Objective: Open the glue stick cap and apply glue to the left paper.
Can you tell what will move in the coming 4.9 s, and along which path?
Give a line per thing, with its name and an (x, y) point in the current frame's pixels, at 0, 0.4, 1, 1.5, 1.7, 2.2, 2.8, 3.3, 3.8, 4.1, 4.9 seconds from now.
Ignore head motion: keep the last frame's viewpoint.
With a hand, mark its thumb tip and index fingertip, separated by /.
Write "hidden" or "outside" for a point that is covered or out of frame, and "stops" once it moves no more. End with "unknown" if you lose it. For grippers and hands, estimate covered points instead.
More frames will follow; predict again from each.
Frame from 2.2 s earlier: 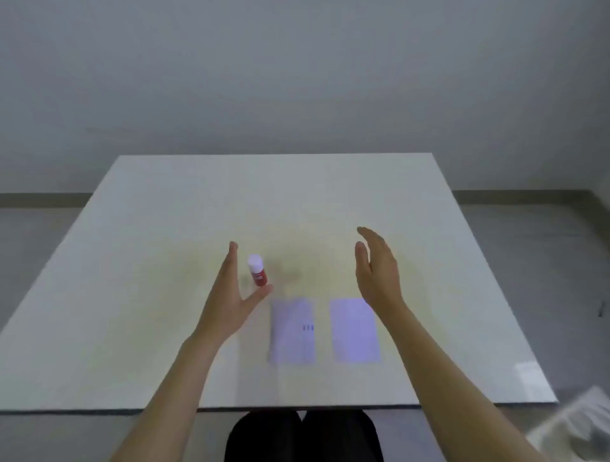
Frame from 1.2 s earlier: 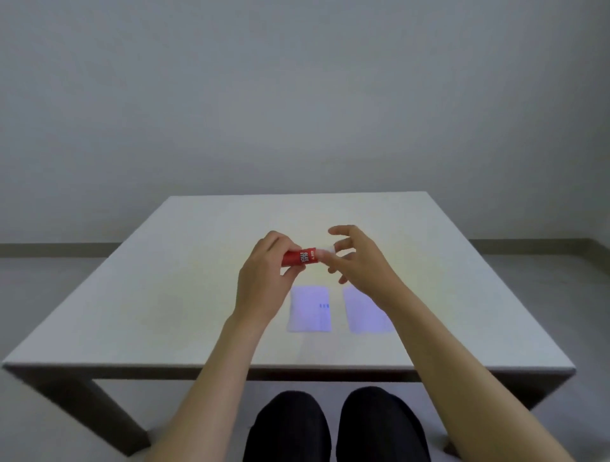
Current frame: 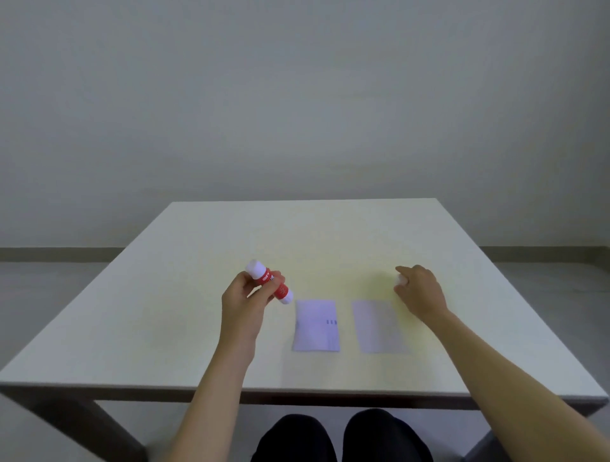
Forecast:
red glue stick: (271, 282) (300, 285) (325, 296) (329, 303) (334, 305) (337, 305) (332, 293) (323, 303) (326, 312) (335, 311) (362, 335)
left hand: (276, 280)/(277, 280) (303, 278)/(304, 279) (332, 287)/(330, 291) (336, 291)/(337, 294) (337, 295)/(345, 294) (340, 300)/(343, 287) (308, 344)/(304, 295) stops
right hand: (402, 285)/(399, 269) (341, 300)/(351, 262) (342, 303)/(334, 311) (347, 308)/(338, 317) (351, 305)/(347, 337) (355, 294)/(328, 312) (330, 293)/(330, 292) (324, 303)/(326, 302) (328, 317)/(324, 311) (335, 314)/(332, 307) (369, 336)/(359, 331)

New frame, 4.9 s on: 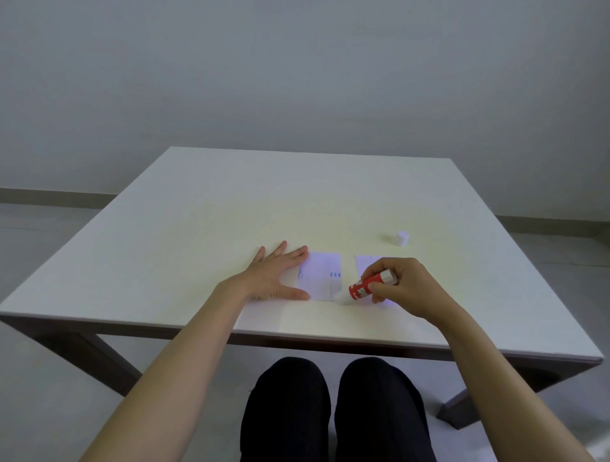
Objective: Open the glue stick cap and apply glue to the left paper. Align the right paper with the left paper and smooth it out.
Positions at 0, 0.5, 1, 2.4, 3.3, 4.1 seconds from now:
red glue stick: (368, 287) (349, 254) (354, 262) (286, 215) (287, 221) (287, 221)
paper slip with printed text: (320, 276) (320, 276) (320, 276) (320, 276) (315, 295) (323, 303)
left hand: (309, 294)/(307, 248) (309, 294)/(307, 248) (310, 290)/(307, 246) (285, 213)/(288, 219) (263, 233)/(215, 211) (263, 278)/(262, 269)
right hand: (373, 289)/(364, 284) (351, 254)/(347, 250) (360, 261)/(356, 257) (377, 296)/(366, 290) (309, 348)/(321, 346) (339, 343)/(328, 343)

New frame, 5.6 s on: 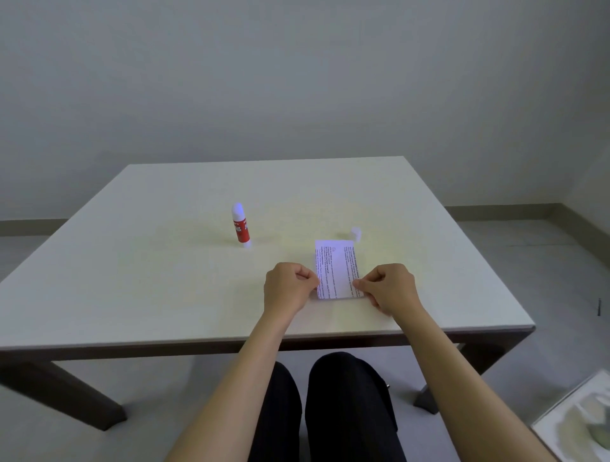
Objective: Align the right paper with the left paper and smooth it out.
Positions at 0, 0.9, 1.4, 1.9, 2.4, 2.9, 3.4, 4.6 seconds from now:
paper slip with printed text: (337, 270) (326, 277) (298, 275) (285, 275) stops
left hand: (316, 279)/(318, 281) (327, 293)/(321, 262) (293, 285)/(295, 258) (296, 297)/(292, 253) (294, 296)/(291, 251) (294, 295)/(290, 251) (295, 296)/(290, 251) (286, 274)/(284, 254)
right hand: (355, 282)/(365, 290) (351, 285)/(335, 264) (312, 288)/(311, 263) (299, 269)/(304, 246) (285, 278)/(292, 249) (298, 309)/(300, 272) (307, 285)/(312, 255) (291, 285)/(299, 252)

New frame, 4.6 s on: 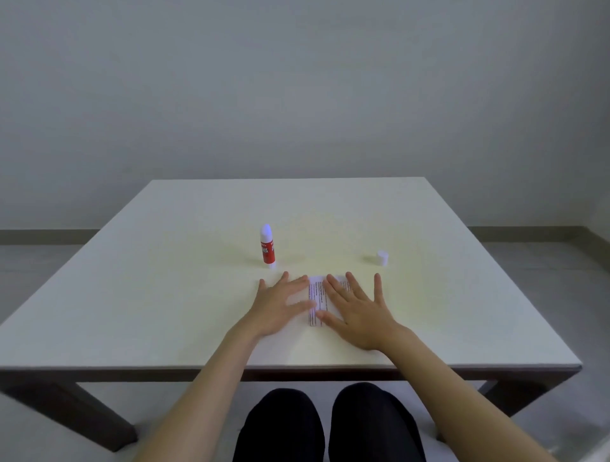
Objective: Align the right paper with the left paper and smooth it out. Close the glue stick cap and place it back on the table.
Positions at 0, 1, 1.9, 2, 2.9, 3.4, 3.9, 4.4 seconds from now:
red glue stick: (268, 249) (308, 242) (304, 246) (303, 246) (293, 251) (296, 258) (292, 261) (283, 247)
white glue stick cap: (382, 257) (382, 257) (382, 257) (382, 257) (342, 235) (317, 246) (311, 254) (286, 236)
left hand: (313, 299)/(309, 277) (306, 232)/(315, 228) (306, 235)/(311, 236) (307, 235)/(312, 238) (309, 253)/(301, 233) (317, 259)/(306, 240) (309, 266)/(301, 251) (295, 251)/(283, 250)
right hand: (319, 311)/(326, 275) (321, 256)/(317, 269) (323, 249)/(300, 278) (315, 254)/(308, 274) (342, 242)/(341, 228) (320, 250)/(315, 236) (308, 252)/(318, 262) (320, 245)/(323, 285)

